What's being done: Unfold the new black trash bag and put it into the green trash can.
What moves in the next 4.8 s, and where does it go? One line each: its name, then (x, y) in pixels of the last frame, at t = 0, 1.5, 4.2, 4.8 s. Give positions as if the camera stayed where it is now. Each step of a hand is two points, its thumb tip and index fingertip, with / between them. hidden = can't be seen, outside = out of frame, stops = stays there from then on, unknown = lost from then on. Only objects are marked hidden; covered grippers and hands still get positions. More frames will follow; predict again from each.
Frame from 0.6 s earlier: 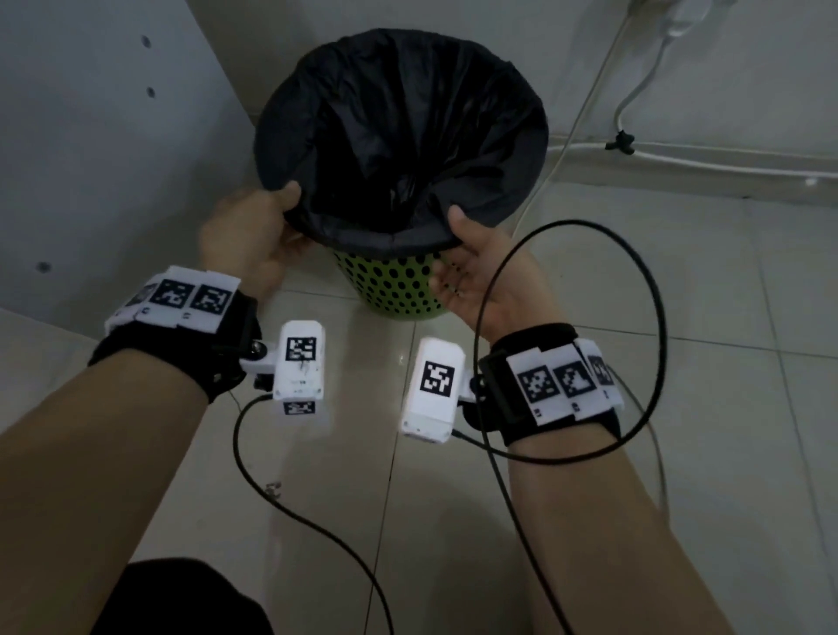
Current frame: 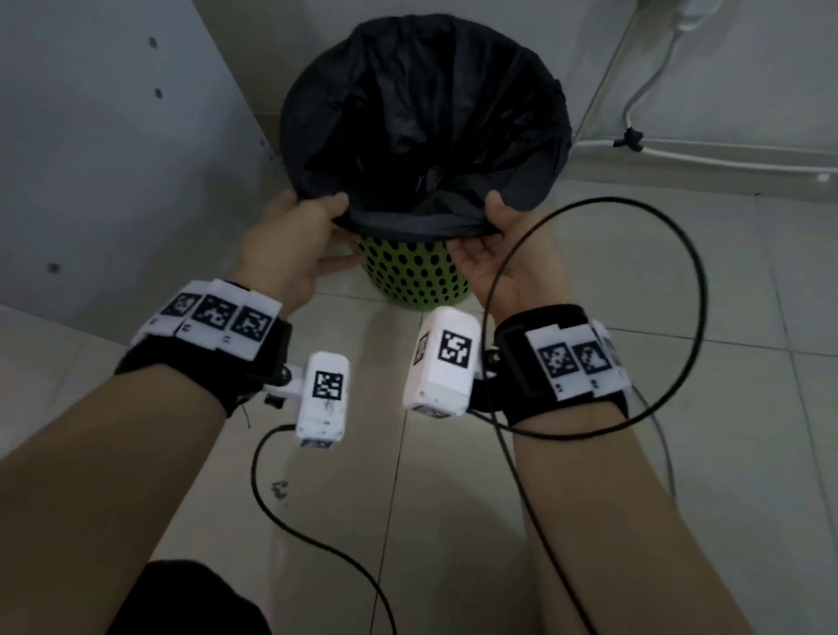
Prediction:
black trash bag: (426, 127) (438, 136) (516, 197) (334, 150)
green perforated trash can: (412, 268) (417, 279) hidden (365, 282)
left hand: (339, 192)/(341, 188) (338, 192)/(343, 195) (354, 215)/(385, 190) (232, 202)/(248, 196)
right hand: (478, 200)/(473, 193) (475, 214)/(468, 213) (446, 294)/(441, 304) (478, 213)/(456, 253)

